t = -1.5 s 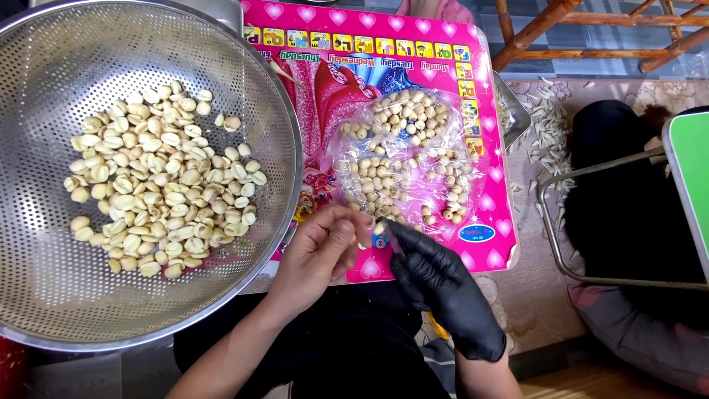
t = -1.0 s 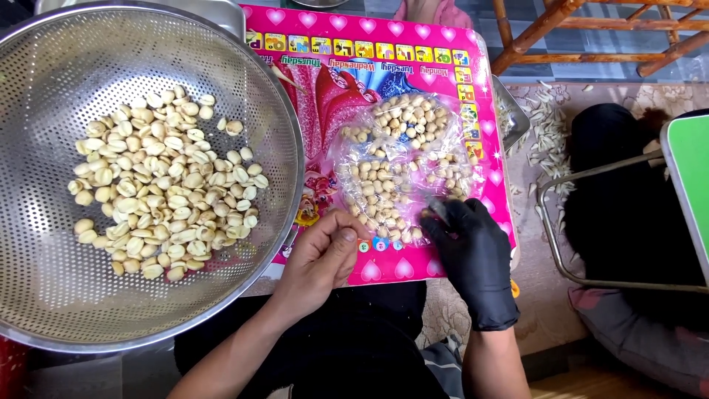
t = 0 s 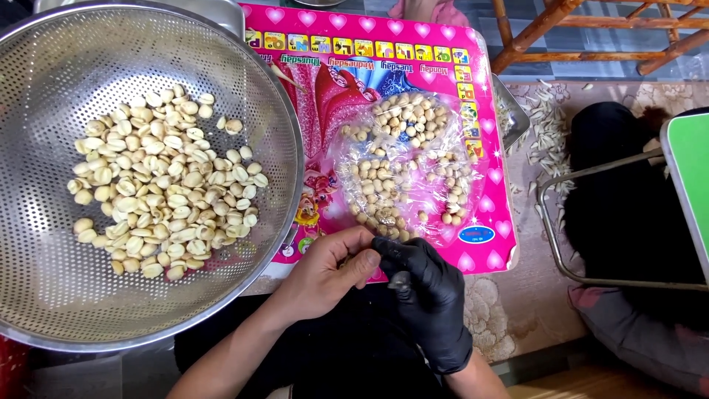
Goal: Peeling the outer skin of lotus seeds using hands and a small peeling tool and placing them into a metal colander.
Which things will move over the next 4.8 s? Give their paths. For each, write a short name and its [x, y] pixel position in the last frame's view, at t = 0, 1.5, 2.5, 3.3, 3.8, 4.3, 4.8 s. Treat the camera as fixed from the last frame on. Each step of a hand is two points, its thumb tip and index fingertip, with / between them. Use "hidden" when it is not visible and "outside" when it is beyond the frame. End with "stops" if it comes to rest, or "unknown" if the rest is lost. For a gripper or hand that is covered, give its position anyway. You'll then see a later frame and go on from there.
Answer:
small yellow-handled knife: [401, 284] [382, 257] [373, 256] [461, 174] [458, 185] [421, 258] [434, 258]
handful of split lotus seeds: hidden [332, 242] [336, 260] hidden hidden hidden hidden
pale lotus seed: hidden [362, 239] [349, 248] hidden hidden hidden hidden
left hand: [377, 258]/[378, 268] [360, 248]/[365, 242] [346, 236]/[364, 239] [354, 243]/[367, 245] [356, 242]/[367, 243] [376, 250]/[384, 252] [372, 254]/[375, 257]
right hand: [387, 273]/[381, 246] [400, 278]/[385, 240] [393, 278]/[378, 236] [444, 191]/[466, 182] [451, 203]/[460, 195] [404, 263]/[399, 238] [383, 259]/[393, 229]

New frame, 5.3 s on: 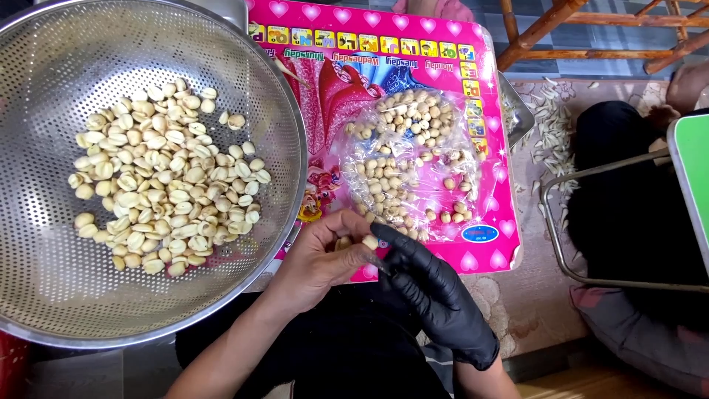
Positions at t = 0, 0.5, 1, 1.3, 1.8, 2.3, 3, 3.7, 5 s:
small yellow-handled knife: [380, 265] [382, 258] [376, 249] [376, 250] [385, 244] [388, 250] [391, 259] hidden [409, 221]
handful of split lotus seeds: [342, 243] [334, 235] [324, 232] [323, 228] [327, 227] [328, 239] [330, 241] [329, 245] [334, 248]
pale lotus seed: [370, 242] [365, 237] [361, 229] [358, 224] [362, 221] [360, 238] [368, 235] [364, 237] [364, 229]
left hand: [368, 253]/[366, 243] [365, 253]/[362, 233] [361, 248]/[358, 229] [355, 239]/[354, 228] [354, 228]/[354, 216] [361, 246]/[355, 235] [363, 244]/[365, 231] [361, 248]/[367, 230] [358, 235]/[354, 212]
right hand: [394, 278]/[381, 235] [398, 277]/[380, 238] [389, 273]/[373, 232] [383, 269]/[371, 227] [385, 252]/[373, 214] [403, 263]/[375, 218] [402, 285]/[376, 236] [401, 282]/[378, 236] [371, 226]/[372, 225]

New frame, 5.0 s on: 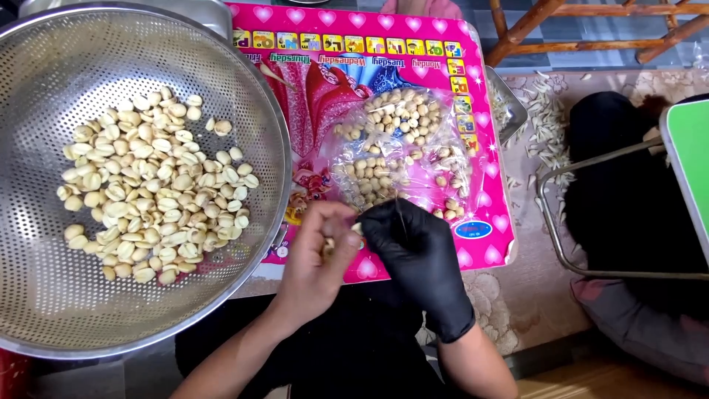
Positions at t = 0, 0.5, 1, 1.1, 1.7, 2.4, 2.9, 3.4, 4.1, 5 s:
small yellow-handled knife: [401, 219] [415, 166] [426, 126] [425, 125] [403, 175] [370, 250] [380, 252] [385, 223] [391, 188] [374, 235]
handful of split lotus seeds: [328, 248] [268, 254] [183, 262] hidden hidden hidden hidden hidden hidden hidden
pale lotus seed: hidden hidden hidden hidden [391, 240] [361, 235] [352, 233] hidden hidden hidden
left hand: [350, 234]/[347, 212] [342, 240]/[346, 235] [206, 227]/[197, 244] [209, 215]/[189, 191] [384, 254]/[387, 238] [359, 251]/[360, 230] [354, 249]/[359, 226] [347, 259]/[360, 259] [389, 331]/[394, 304] [352, 250]/[356, 235]
right hand: [364, 225]/[364, 224] [385, 223]/[373, 218] [429, 152]/[433, 131] [428, 152]/[434, 137] [396, 254]/[401, 235] [383, 281]/[372, 232] [387, 273]/[370, 229] [421, 243]/[412, 208] [395, 207]/[397, 184] [393, 259]/[368, 225]

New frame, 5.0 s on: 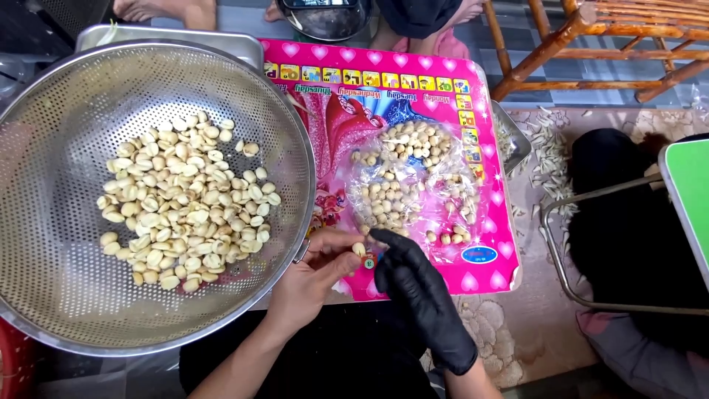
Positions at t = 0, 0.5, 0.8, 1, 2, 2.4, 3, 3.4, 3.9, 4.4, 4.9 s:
small yellow-handled knife: [379, 246] [365, 264] [359, 262] [360, 259] [372, 252] [377, 249] [379, 259] [381, 264] [456, 179] [432, 143] [422, 244]
pale lotus seed: [359, 249] [353, 246] [347, 246] [347, 242] [341, 228] [355, 238] [352, 241] [332, 241] hidden hidden hidden
left hand: [358, 260]/[361, 246] [353, 259]/[355, 240] [348, 263]/[352, 243] [347, 258]/[350, 238] [337, 236]/[351, 222] [350, 250]/[363, 230] [348, 251]/[361, 233] [338, 252]/[351, 234] [353, 266]/[366, 266] [274, 296]/[274, 262] [377, 276]/[377, 260]
right hand: [396, 268]/[373, 237] [376, 282]/[365, 245] [368, 282]/[356, 248] [369, 278]/[357, 248] [379, 278]/[368, 237] [398, 280]/[378, 241] [392, 284]/[373, 242] [390, 281]/[375, 239] [439, 182]/[431, 169] [426, 164]/[435, 147] [391, 267]/[387, 257]

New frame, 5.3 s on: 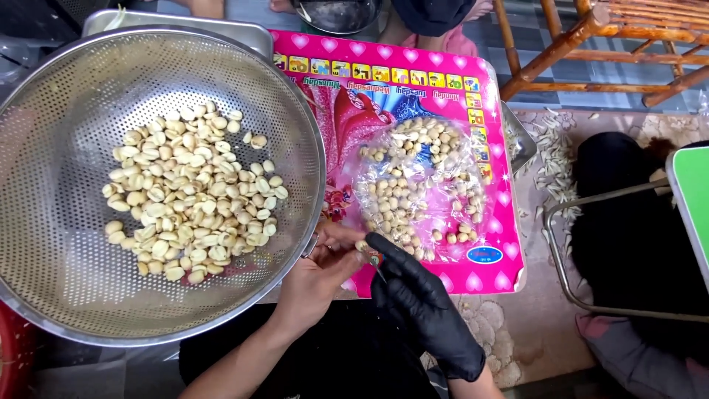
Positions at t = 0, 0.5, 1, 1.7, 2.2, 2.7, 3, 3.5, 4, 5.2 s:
small yellow-handled knife: [379, 272] [379, 274] [382, 272] [462, 192] [439, 143] [430, 203] [422, 252] [424, 267] hidden [386, 270]
pale lotus seed: [361, 245] [361, 247] [360, 247] [386, 295] hidden hidden hidden hidden hidden hidden
pale lotus seed: hidden hidden hidden hidden hidden [412, 236] [389, 259] [385, 276] [376, 250] [368, 250]
left hand: [365, 258]/[362, 243] [363, 262]/[363, 246] [364, 262]/[365, 243] [379, 298]/[397, 289] [326, 293]/[336, 271] [396, 256]/[400, 233] [388, 267]/[387, 257] [379, 283]/[370, 269] [371, 257]/[379, 247] [368, 259]/[370, 246]
right hand: [385, 285]/[372, 240] [387, 286]/[371, 248] [390, 285]/[374, 247] [454, 211]/[438, 186] [445, 161]/[452, 152] [427, 238]/[420, 231] [397, 265]/[392, 256] [391, 284]/[393, 274] [389, 280]/[393, 266] [399, 305]/[384, 254]

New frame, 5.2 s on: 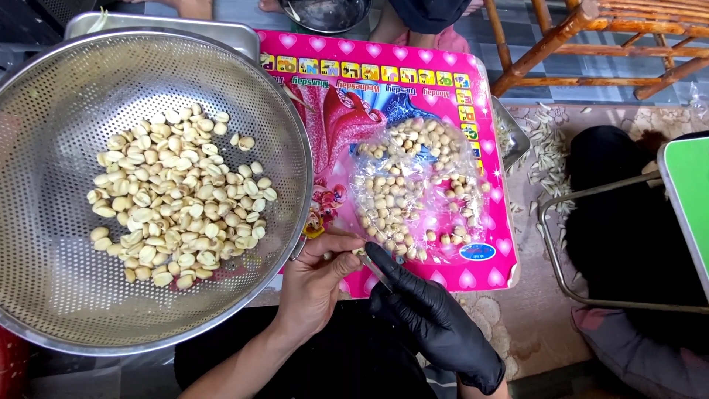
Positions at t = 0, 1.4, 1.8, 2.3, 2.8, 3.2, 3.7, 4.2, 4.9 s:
small yellow-handled knife: [377, 272] [434, 146] [419, 127] [460, 175] [402, 246] [380, 277] [380, 271] [384, 256] [448, 193]
left hand: [358, 261]/[360, 248] [146, 245]/[175, 216] [406, 315]/[414, 296] [384, 261]/[388, 245] [370, 262]/[361, 251] [370, 268]/[360, 255] [364, 261]/[361, 252] [348, 245]/[365, 223] [256, 287]/[256, 250]
right hand: [390, 307]/[374, 255] [438, 157]/[441, 157] [422, 145]/[428, 140] [430, 189]/[434, 186] [416, 257]/[376, 235] [389, 291]/[371, 247] [387, 287]/[372, 244] [392, 275]/[375, 232] [448, 219]/[446, 198]

